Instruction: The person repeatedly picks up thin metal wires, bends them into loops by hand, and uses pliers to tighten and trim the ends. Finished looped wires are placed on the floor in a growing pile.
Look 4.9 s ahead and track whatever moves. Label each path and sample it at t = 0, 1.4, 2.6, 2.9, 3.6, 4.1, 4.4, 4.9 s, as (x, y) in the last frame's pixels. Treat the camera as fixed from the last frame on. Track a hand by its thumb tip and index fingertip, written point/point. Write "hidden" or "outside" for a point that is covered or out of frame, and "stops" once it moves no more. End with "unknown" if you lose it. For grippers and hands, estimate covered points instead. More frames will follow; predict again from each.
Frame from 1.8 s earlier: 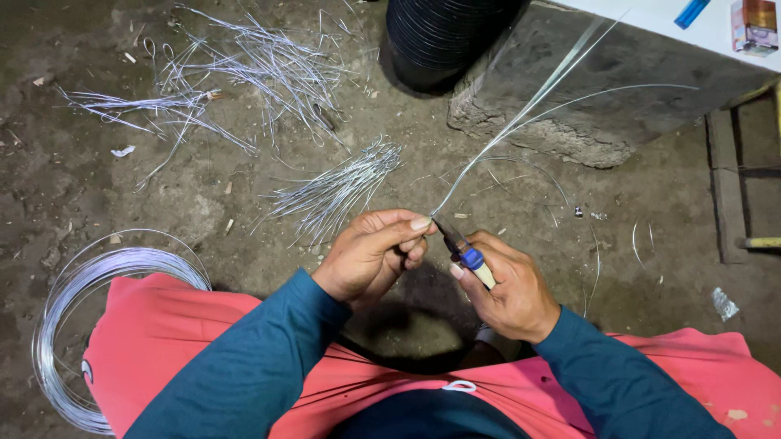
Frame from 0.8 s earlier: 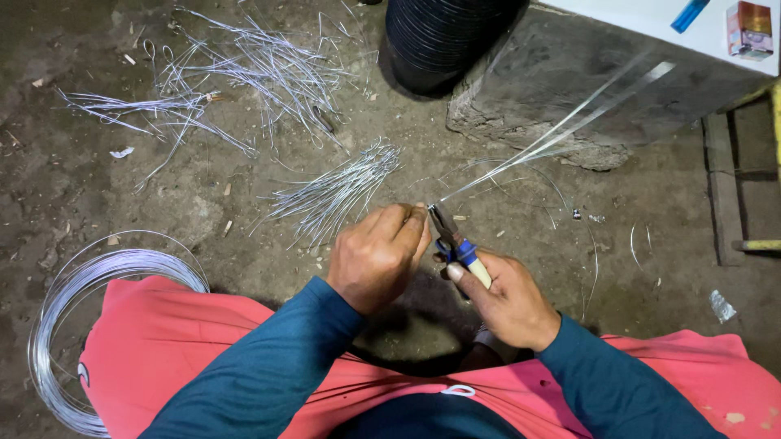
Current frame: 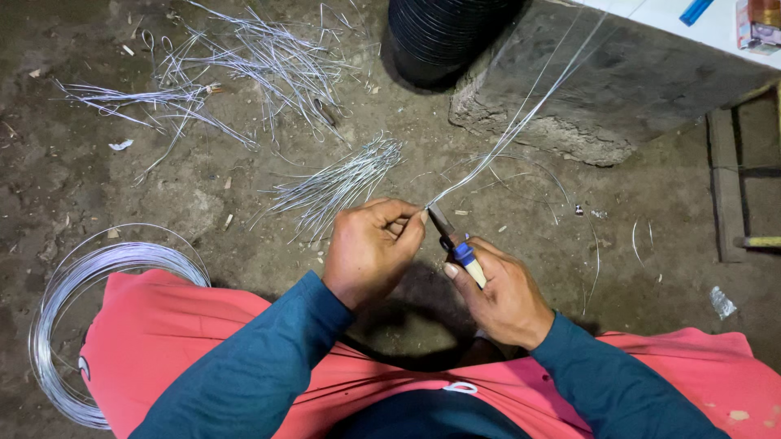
blue and cream handled pliers: (458, 248) (459, 248) (491, 217) (489, 215) (476, 226) (460, 249) (454, 261) (446, 262)
bunch of long wire strands: (519, 127) (519, 131) (495, 82) (448, 154) (421, 179) (351, 136) (333, 142) (324, 97)
short twisted wire piece: (415, 216) (413, 218) (437, 219) (444, 249) (441, 244) (431, 267) (424, 272) (442, 248)
left hand: (421, 218)/(419, 212) (422, 216)/(423, 211) (435, 227)/(440, 224) (442, 235)/(451, 230) (437, 228)/(452, 233) (345, 132)/(357, 126) (311, 115)/(323, 109) (326, 119)/(340, 113)
right hand: (450, 270)/(452, 259) (452, 270)/(452, 253) (462, 249)/(481, 256) (462, 247)/(480, 255) (456, 258)/(482, 269) (441, 277)/(470, 284) (437, 288)/(459, 294) (431, 283)/(447, 290)

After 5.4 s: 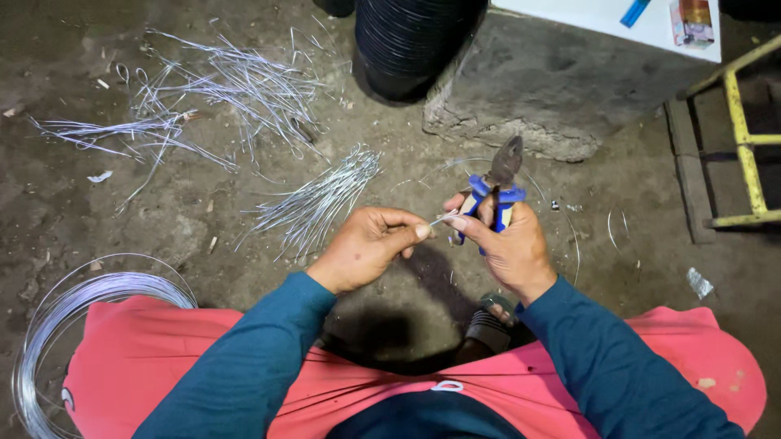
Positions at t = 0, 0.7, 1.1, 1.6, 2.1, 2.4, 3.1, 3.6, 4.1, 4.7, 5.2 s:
blue and cream handled pliers: (497, 189) (483, 192) (483, 198) (442, 239) (444, 237) (448, 245) (446, 268) (416, 289) (455, 240) (436, 290) (436, 290)
short twisted wire piece: (437, 221) (433, 231) (420, 211) (410, 201) (412, 204) (403, 215) (310, 148) hidden hidden hidden hidden
left hand: (425, 233)/(431, 235) (423, 239)/(430, 227) (412, 221)/(413, 215) (402, 213)/(402, 205) (404, 214)/(404, 208) (408, 216)/(405, 229) (305, 150)/(316, 150) (208, 161)/(197, 160) (353, 223)/(353, 206) (363, 222)/(367, 207) (380, 193)/(380, 188)
right hand: (459, 223)/(493, 233) (454, 223)/(460, 220) (462, 218)/(462, 218) (434, 259)/(446, 261) (437, 257)/(448, 250) (441, 269)/(445, 275) (450, 285)/(465, 285) (428, 306)/(438, 305) (430, 267)/(438, 262) (484, 224)/(484, 206) (466, 224)/(465, 217)

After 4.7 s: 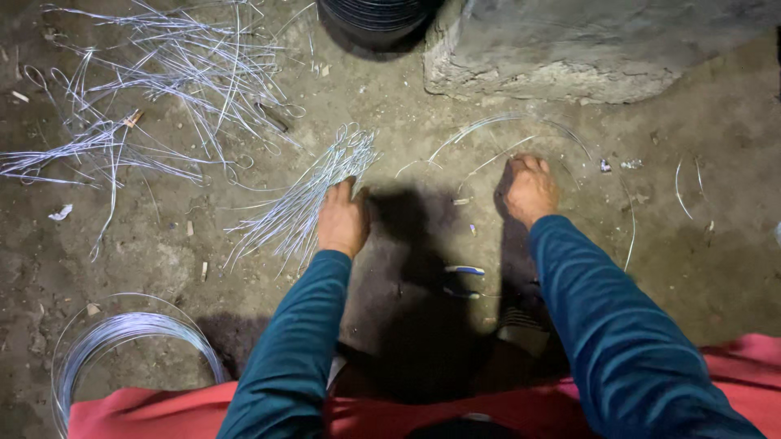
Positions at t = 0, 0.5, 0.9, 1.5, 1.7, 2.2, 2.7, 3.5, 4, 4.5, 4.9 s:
looped wire strands: hidden hidden hidden (491, 234) (498, 280) (525, 330) (535, 348) (580, 263) (553, 249) (560, 242) (550, 233)
left hand: (363, 209)/(366, 189) (379, 167)/(377, 160) (397, 156)/(392, 155) (483, 233)/(471, 220) (505, 296)/(484, 273) (515, 331)/(525, 294) (539, 360)/(561, 310) (495, 363)/(529, 332) (477, 336)/(507, 314) (485, 332)/(513, 310) (478, 333)/(510, 312)
right hand: (511, 186)/(510, 162) (489, 200)/(488, 190) (489, 206)/(490, 202) (542, 309)/(547, 296) (557, 343)/(561, 325) (538, 369)/(537, 343) (555, 355)/(540, 337) (683, 175)/(672, 190) (652, 172)/(646, 179) (654, 167)/(761, 80) (626, 148)/(716, 63)

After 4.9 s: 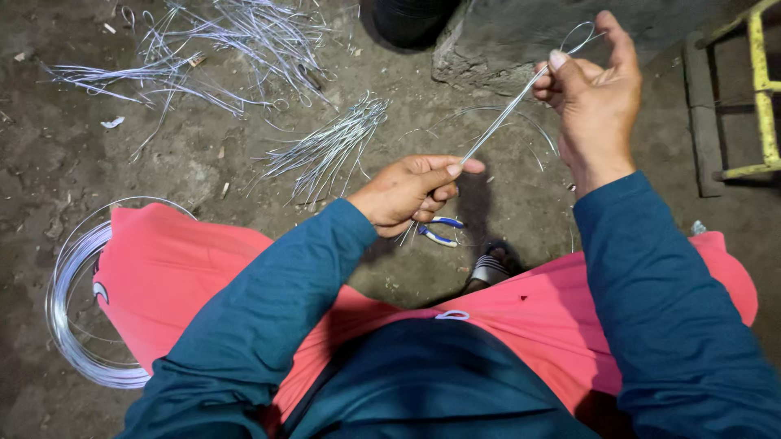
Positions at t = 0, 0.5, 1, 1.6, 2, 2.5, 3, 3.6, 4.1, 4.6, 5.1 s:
looped wire strands: (509, 110) (509, 112) (495, 119) (475, 138) (479, 130) (478, 136) (473, 136) (473, 144) (500, 147) (507, 148) (480, 153)
left hand: (456, 172)/(479, 171) (447, 169)/(465, 178) (444, 159)/(453, 149) (465, 151)/(470, 142) (464, 148)/(478, 121) (465, 149)/(474, 124) (462, 142)/(465, 127) (463, 149)/(464, 140) (484, 154)/(488, 146) (492, 157)/(492, 154) (467, 161)/(472, 160)
right hand: (554, 55)/(603, 15) (571, 58)/(578, 32) (540, 101)/(533, 99) (486, 142)/(481, 141) (489, 138)/(479, 139) (494, 138)/(485, 144) (525, 130)/(499, 128) (533, 133)/(501, 133) (530, 147)/(526, 146) (526, 156)/(527, 152) (499, 160)/(497, 155)

